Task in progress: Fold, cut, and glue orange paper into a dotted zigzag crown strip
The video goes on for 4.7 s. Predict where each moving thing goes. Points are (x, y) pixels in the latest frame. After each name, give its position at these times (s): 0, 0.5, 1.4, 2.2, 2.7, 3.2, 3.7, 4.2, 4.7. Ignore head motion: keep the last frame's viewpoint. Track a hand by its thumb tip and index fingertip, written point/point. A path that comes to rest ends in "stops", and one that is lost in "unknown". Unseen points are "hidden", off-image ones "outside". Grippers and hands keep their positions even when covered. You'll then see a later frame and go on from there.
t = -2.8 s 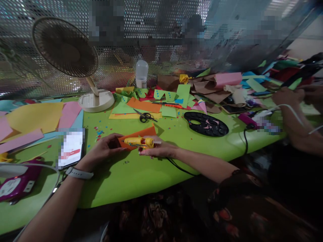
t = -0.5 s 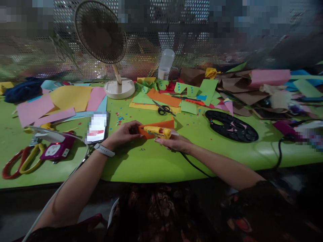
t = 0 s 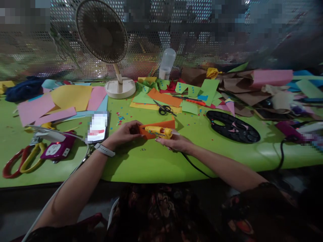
orange zigzag paper strip: (158, 126) (158, 125) (159, 125) (158, 124) (158, 126) (156, 125) (155, 125) (155, 126) (160, 133)
yellow hot glue gun: (159, 132) (159, 131) (159, 131) (159, 132) (158, 133) (163, 140) (211, 126) (219, 126) (208, 130)
right hand: (155, 140)/(155, 137) (155, 141)/(154, 138) (154, 140)/(154, 137) (155, 140)/(154, 137) (155, 140)/(154, 136) (162, 146)/(165, 140) (207, 133)/(208, 127) (218, 129)/(221, 124) (152, 115)/(148, 114)

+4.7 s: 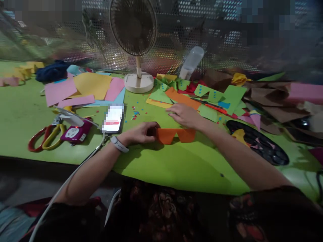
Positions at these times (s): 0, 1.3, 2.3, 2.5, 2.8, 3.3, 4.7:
orange zigzag paper strip: (176, 134) (175, 133) (175, 130) (174, 130) (173, 129) (173, 128) (171, 133)
left hand: (156, 141)/(160, 134) (158, 140)/(161, 131) (162, 138)/(161, 132) (162, 136)/(160, 132) (162, 135)/(159, 132) (162, 135)/(160, 133) (163, 139)/(161, 135)
right hand: (169, 114)/(165, 112) (186, 92)/(165, 99) (171, 140)/(167, 134) (168, 145)/(167, 142) (166, 147)/(163, 142) (166, 145)/(163, 143) (162, 131)/(164, 133)

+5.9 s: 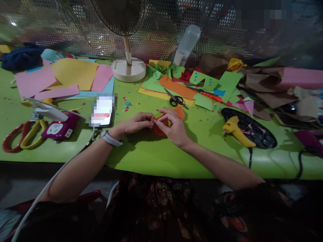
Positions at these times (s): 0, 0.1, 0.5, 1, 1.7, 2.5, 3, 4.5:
orange zigzag paper strip: (165, 124) (165, 124) (163, 125) (163, 125) (160, 128) (170, 114) (168, 109) (163, 107)
yellow hot glue gun: (237, 130) (237, 130) (237, 130) (237, 130) (237, 130) (237, 130) (235, 130) (179, 116)
small blue paper dot: hidden hidden (154, 123) (154, 125) (158, 116) (162, 106) (154, 100) (155, 102)
left hand: (156, 125)/(154, 126) (156, 125)/(154, 127) (156, 124)/(153, 126) (156, 125)/(154, 126) (157, 124)/(151, 126) (157, 115)/(157, 120) (154, 111)/(154, 112) (154, 112)/(154, 113)
right hand: (156, 122)/(158, 123) (157, 120)/(159, 121) (158, 122)/(159, 120) (158, 120)/(159, 117) (158, 121)/(159, 123) (169, 106)/(168, 108) (235, 139)/(241, 129) (170, 126)/(168, 119)

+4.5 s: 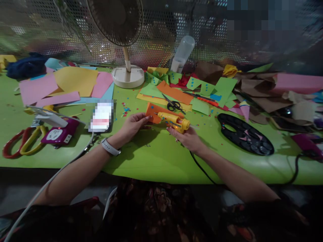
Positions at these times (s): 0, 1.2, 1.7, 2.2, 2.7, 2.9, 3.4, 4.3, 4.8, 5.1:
orange zigzag paper strip: (160, 112) (161, 111) (161, 111) (161, 111) (161, 110) (162, 111) (164, 113) (136, 77) (117, 72) (117, 72)
yellow hot glue gun: (175, 121) (174, 120) (174, 121) (174, 120) (173, 120) (173, 123) (226, 131) (234, 141) stops
small blue paper dot: (152, 108) (153, 108) (153, 108) (153, 108) (153, 107) (152, 106) (151, 105) (112, 78) (95, 75) (96, 76)
left hand: (151, 117)/(152, 118) (152, 118)/(153, 118) (151, 118)/(153, 119) (153, 118)/(153, 120) (152, 118)/(153, 119) (152, 117)/(153, 118) (150, 116)/(151, 116) (122, 94)/(122, 95) (107, 88)/(107, 89) (107, 88)/(107, 88)
right hand: (166, 131)/(165, 124) (166, 130)/(165, 124) (166, 131)/(164, 123) (166, 130)/(164, 123) (166, 130)/(164, 124) (169, 129)/(168, 128) (224, 136)/(228, 131) (147, 122)/(147, 123) (126, 109)/(128, 111) (128, 108)/(126, 108)

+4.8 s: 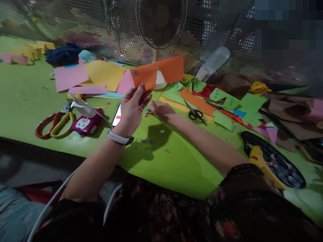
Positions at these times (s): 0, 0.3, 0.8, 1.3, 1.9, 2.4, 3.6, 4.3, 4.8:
orange zigzag paper strip: (157, 73) (157, 73) (159, 75) (160, 77) (165, 87) (179, 107) (182, 109) (183, 108) (180, 109)
small blue paper dot: (136, 73) (136, 73) (138, 75) (139, 76) (148, 83) (174, 102) (176, 105) (177, 104) (173, 103)
left hand: (143, 87)/(143, 87) (143, 87)/(143, 87) (145, 87)/(145, 88) (147, 89)/(144, 90) (154, 95)/(151, 96) (176, 114)/(173, 114) (178, 117)/(176, 115) (178, 117)/(176, 116) (173, 115)/(170, 115)
right hand: (149, 109)/(149, 111) (151, 108)/(147, 107) (151, 109)/(147, 108) (153, 110)/(152, 109) (160, 116)/(159, 117) (180, 110)/(179, 111) (179, 110)/(177, 113) (178, 111)/(177, 113) (182, 108)/(182, 110)

